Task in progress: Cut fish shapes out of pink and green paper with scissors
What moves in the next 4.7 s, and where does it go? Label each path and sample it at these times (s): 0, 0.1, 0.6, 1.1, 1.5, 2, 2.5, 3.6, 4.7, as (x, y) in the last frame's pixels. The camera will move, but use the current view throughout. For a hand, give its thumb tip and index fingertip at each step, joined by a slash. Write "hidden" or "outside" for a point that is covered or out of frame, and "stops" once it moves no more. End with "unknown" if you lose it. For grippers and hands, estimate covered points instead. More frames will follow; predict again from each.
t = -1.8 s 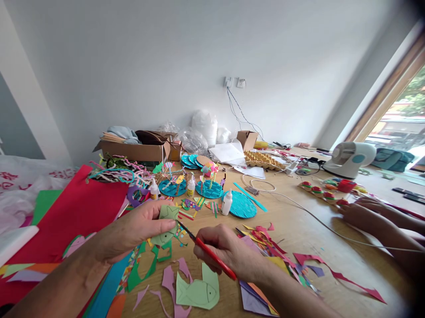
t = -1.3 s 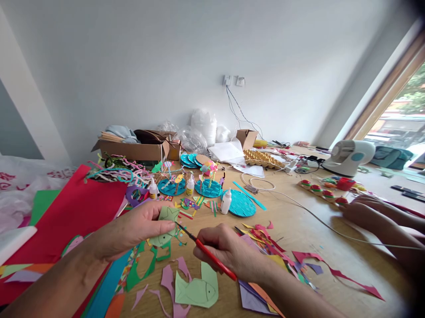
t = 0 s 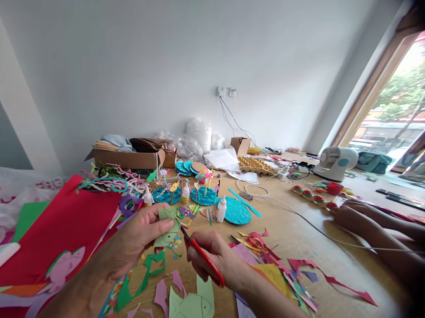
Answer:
red-handled scissors: (199, 251) (198, 250) (196, 254) (195, 255) (195, 255) (195, 256) (195, 257) (197, 260) (200, 260)
light green paper fish: (168, 227) (169, 226) (169, 230) (170, 231) (169, 232) (171, 233) (171, 238) (175, 240) (184, 239)
left hand: (182, 220)/(176, 222) (182, 219)/(178, 221) (184, 222)/(180, 225) (183, 222)/(182, 226) (181, 221)/(175, 229) (181, 222)/(177, 230) (180, 222)/(170, 230) (182, 226)/(174, 231) (185, 223)/(178, 233)

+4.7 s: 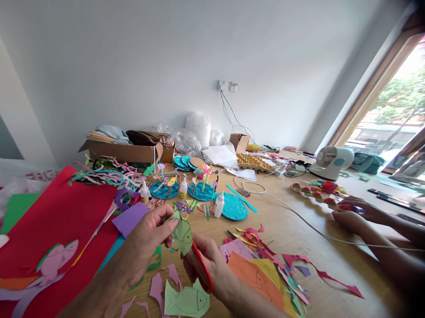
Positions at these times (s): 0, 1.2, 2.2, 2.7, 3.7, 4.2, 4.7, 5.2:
light green paper fish: (181, 234) (185, 234) (184, 237) (184, 238) (182, 244) (183, 246) (182, 246) (178, 248)
left hand: (183, 218)/(176, 228) (182, 220)/(177, 228) (182, 220)/(177, 230) (183, 220)/(179, 231) (184, 224)/(178, 232) (185, 224)/(178, 233) (184, 224)/(177, 234) (181, 225)/(173, 237)
right hand: (177, 240)/(185, 260) (179, 247)/(188, 262) (181, 249)/(189, 261) (179, 245)/(188, 264) (182, 252)/(190, 262) (178, 248)/(188, 265) (178, 247)/(190, 266) (175, 252)/(189, 267)

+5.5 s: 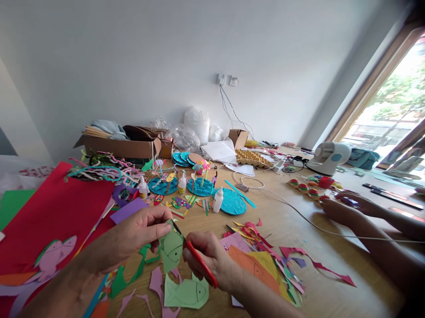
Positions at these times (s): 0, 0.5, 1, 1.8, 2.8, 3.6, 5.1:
red-handled scissors: (194, 253) (190, 256) (205, 221) (198, 198) (186, 243) stops
light green paper fish: (171, 247) (163, 253) (153, 240) (165, 200) (152, 198) (157, 201) (156, 202)
left hand: (175, 227)/(167, 237) (170, 232)/(161, 240) (165, 228)/(159, 232) (176, 207)/(171, 215) (166, 204)/(167, 211) (172, 208)/(173, 213) (172, 208)/(171, 216)
right hand: (175, 252)/(191, 263) (176, 256)/(192, 266) (185, 232)/(196, 226) (177, 204)/(186, 198) (164, 236)/(176, 261) (176, 230)/(176, 254) (168, 240)/(183, 253)

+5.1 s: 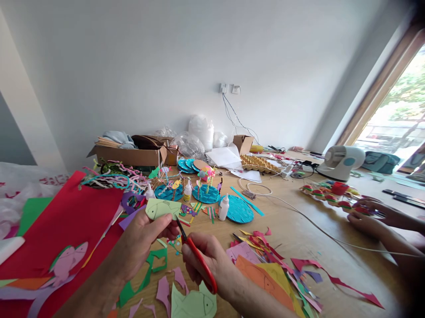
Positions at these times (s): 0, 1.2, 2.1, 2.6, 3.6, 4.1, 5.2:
light green paper fish: (163, 209) (163, 210) (159, 218) (170, 227) (169, 234) (170, 235) (168, 240)
left hand: (178, 215)/(177, 224) (178, 216)/(176, 221) (167, 210)/(163, 216) (177, 219)/(173, 224) (180, 218)/(172, 229) (180, 217)/(169, 232) (182, 222)/(173, 232)
right hand: (174, 247)/(189, 262) (173, 246)/(189, 261) (173, 252)/(191, 262) (177, 242)/(187, 260) (183, 245)/(188, 262) (183, 245)/(187, 262) (178, 246)/(188, 262)

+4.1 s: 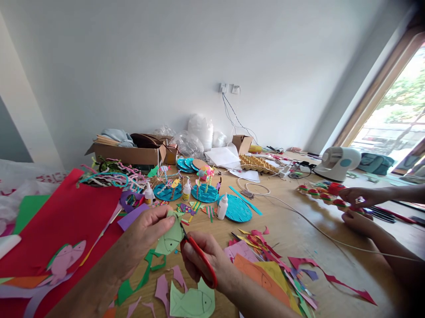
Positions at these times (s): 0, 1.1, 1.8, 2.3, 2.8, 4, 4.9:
red-handled scissors: (195, 251) (195, 252) (194, 253) (194, 254) (195, 245) (191, 205) (192, 212)
light green paper fish: (170, 233) (168, 238) (165, 242) (163, 245) (150, 227) (168, 206) (167, 210)
left hand: (180, 215)/(168, 230) (182, 220)/(173, 230) (183, 220)/(172, 233) (180, 226)/(170, 239) (160, 221)/(148, 232) (172, 208)/(167, 217) (177, 213)/(173, 220)
right hand: (183, 243)/(187, 260) (178, 244)/(187, 260) (173, 244)/(187, 260) (172, 247)/(187, 262) (186, 236)/(190, 261) (171, 212)/(183, 208) (170, 221)/(183, 215)

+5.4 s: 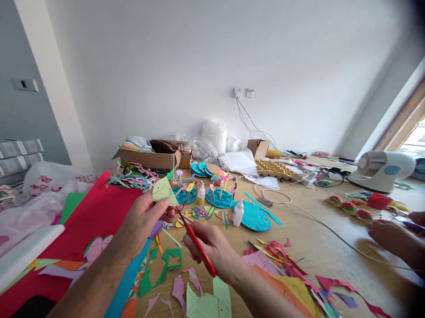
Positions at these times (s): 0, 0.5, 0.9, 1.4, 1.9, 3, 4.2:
light green paper fish: (164, 193) (164, 193) (169, 196) (170, 196) stops
left hand: (175, 199)/(172, 202) (176, 198)/(174, 201) (182, 201)/(180, 204) (182, 203)/(180, 205) (182, 202)/(180, 205) (182, 201)/(180, 206) (178, 204)/(175, 213)

